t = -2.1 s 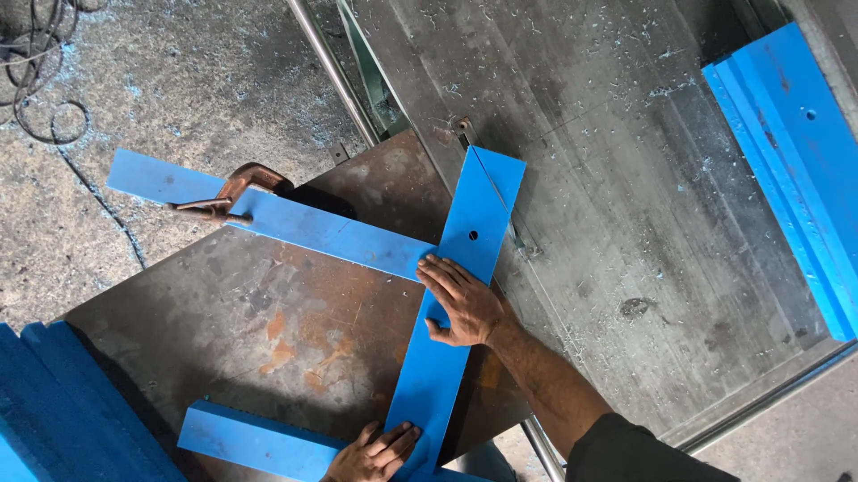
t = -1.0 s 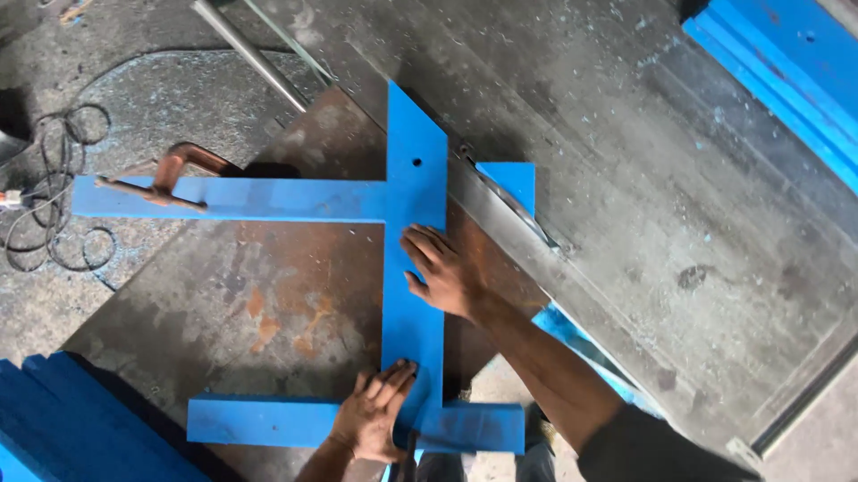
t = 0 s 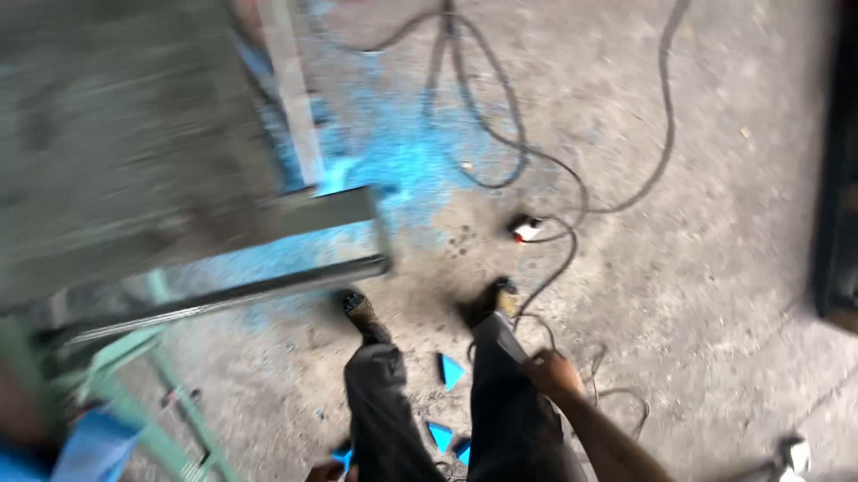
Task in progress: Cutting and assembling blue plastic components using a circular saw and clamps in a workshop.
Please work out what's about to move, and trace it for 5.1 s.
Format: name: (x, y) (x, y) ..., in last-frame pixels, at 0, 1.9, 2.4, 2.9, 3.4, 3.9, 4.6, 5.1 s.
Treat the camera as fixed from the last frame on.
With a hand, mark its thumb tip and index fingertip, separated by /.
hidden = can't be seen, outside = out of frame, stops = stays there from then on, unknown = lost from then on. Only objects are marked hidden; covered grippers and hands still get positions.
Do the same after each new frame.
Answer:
left hand: (373, 445)/(358, 438) (483, 419)/(472, 408) outside outside outside outside outside outside

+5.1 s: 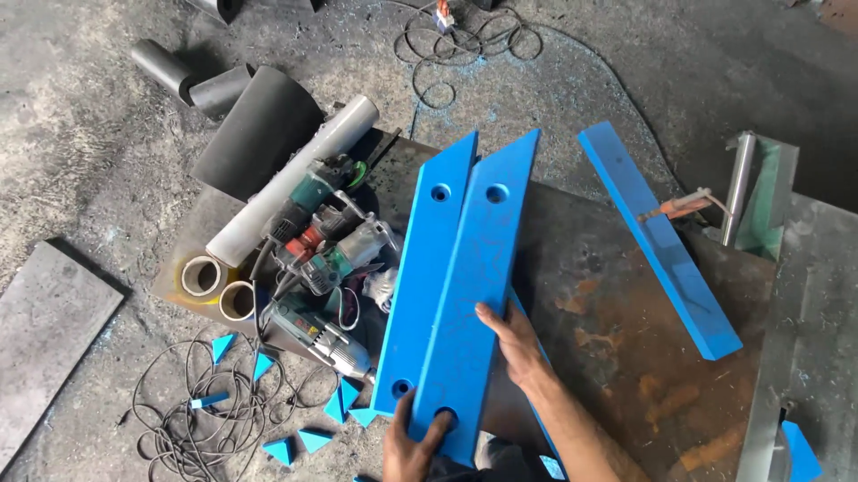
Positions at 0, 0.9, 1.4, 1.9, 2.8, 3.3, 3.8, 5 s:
blue plastic plank with mitred end: (476, 297) (449, 269) (461, 252) (451, 268) stops
blue triangular offcut: (800, 454) (800, 454) (800, 454) (800, 454) (800, 454) (800, 454) (784, 418) hidden
rusty sliding saw table with clamped blue guides: (590, 321) (590, 321) (590, 321) (590, 321) (590, 321) (589, 273) hidden (588, 282)
left hand: (447, 417)/(423, 392) (411, 378)/(387, 358) (436, 352)/(411, 318) (469, 337)/(452, 300) (482, 384)/(476, 386) (441, 392)/(443, 392) unknown
right hand: (479, 306)/(478, 287) (547, 382)/(553, 383) (510, 365)/(514, 365) (544, 404)/(547, 400) outside (810, 405)/(813, 409) (755, 382)/(764, 379) outside

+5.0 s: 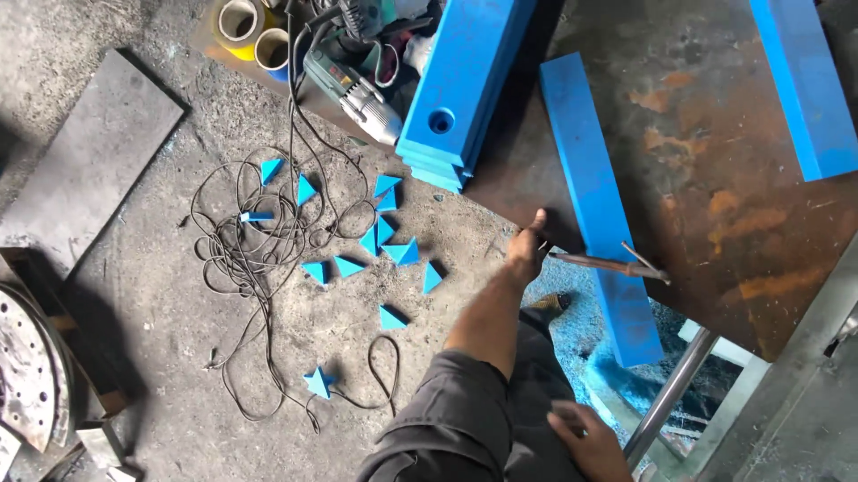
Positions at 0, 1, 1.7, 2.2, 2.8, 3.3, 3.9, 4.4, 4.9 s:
blue plastic plank with square ends: outside outside outside outside (820, 287) (807, 260) (796, 254) (782, 246) (751, 240)
rusty sliding saw table with clamped blue guides: (657, 127) (615, 123) stops
right hand: (554, 417)/(559, 405) (703, 429)/(702, 431) outside outside (696, 310)/(756, 371) (673, 267)/(723, 323) (667, 266)/(722, 320) (680, 242)/(727, 295) (641, 250)/(686, 289)

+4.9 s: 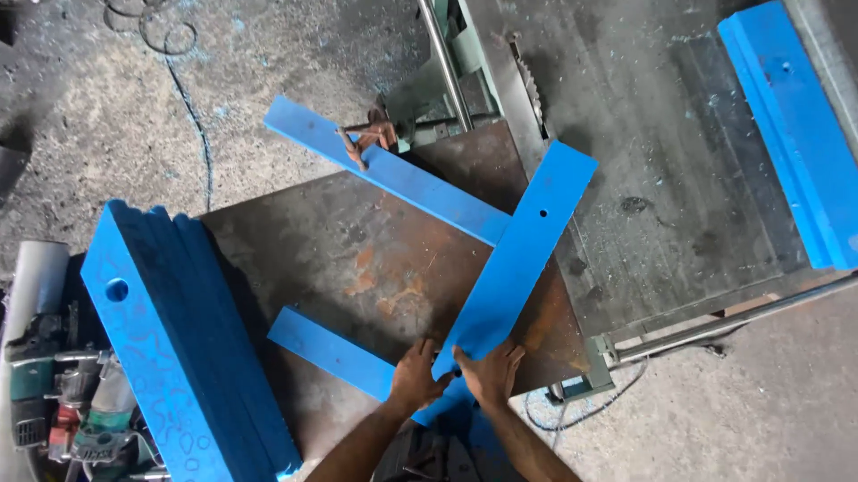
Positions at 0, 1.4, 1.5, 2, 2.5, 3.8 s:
blue plastic plank with square ends: (509, 278) (508, 260) (508, 261) (510, 267) (499, 273) (486, 279)
left hand: (452, 376)/(437, 350) (433, 391)/(458, 357) (432, 391)/(457, 357) (429, 394)/(454, 360) (405, 425)/(448, 365) (421, 403)/(430, 391)
right hand: (455, 352)/(503, 344) (492, 321)/(507, 323) (491, 323)/(507, 323) (493, 320)/(511, 323) (514, 274)/(524, 272) (477, 258)/(472, 220)

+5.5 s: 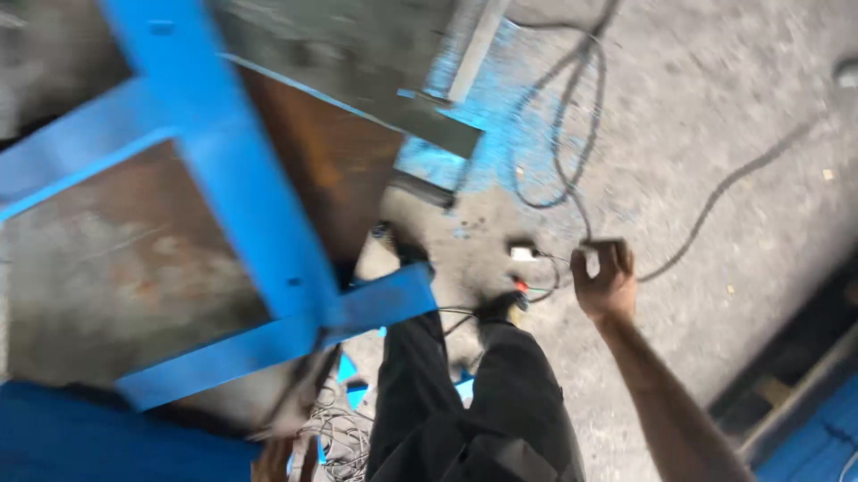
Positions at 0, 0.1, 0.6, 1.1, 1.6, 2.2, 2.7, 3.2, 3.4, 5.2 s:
blue plastic plank with square ends: (221, 154) (221, 154) hidden hidden hidden hidden hidden hidden hidden (302, 215)
red power plug with black cord: (520, 285) (520, 285) (520, 285) (579, 296) (575, 285) (571, 287) (570, 288) (573, 291) (572, 292) hidden
right hand: (570, 257)/(576, 250) (591, 294)/(597, 294) (563, 328)/(569, 325) (562, 313)/(568, 311) (555, 299)/(566, 306) stops

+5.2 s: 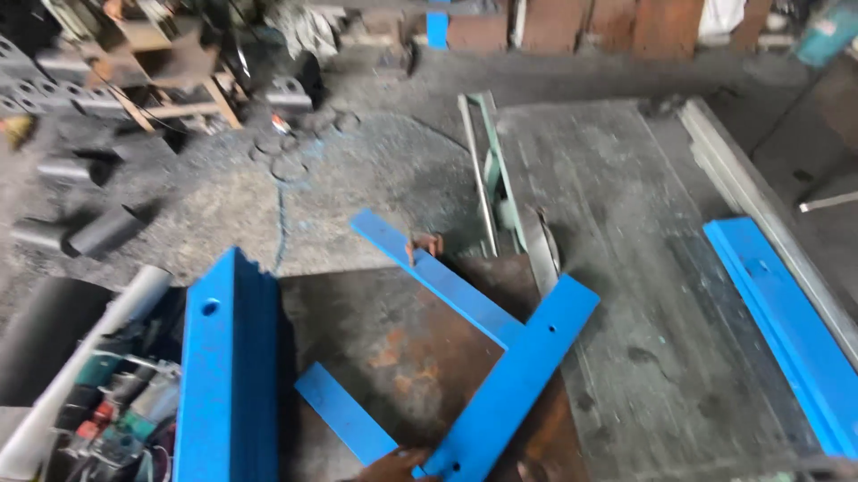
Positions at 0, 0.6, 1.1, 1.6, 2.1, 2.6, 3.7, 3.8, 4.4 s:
blue plastic plank with square ends: (509, 388) (510, 342) (501, 325) (502, 334) (503, 344) (497, 345) (494, 350) stops
rusty sliding saw table with clamped blue guides: (395, 355) (395, 355) (395, 355) (395, 355) (395, 355) (364, 337) (359, 340) stops
left hand: (418, 475)/(439, 459) outside/(440, 438) outside/(452, 423) outside/(448, 434) outside/(443, 445) (431, 453)/(443, 442) (429, 466)/(436, 462) stops

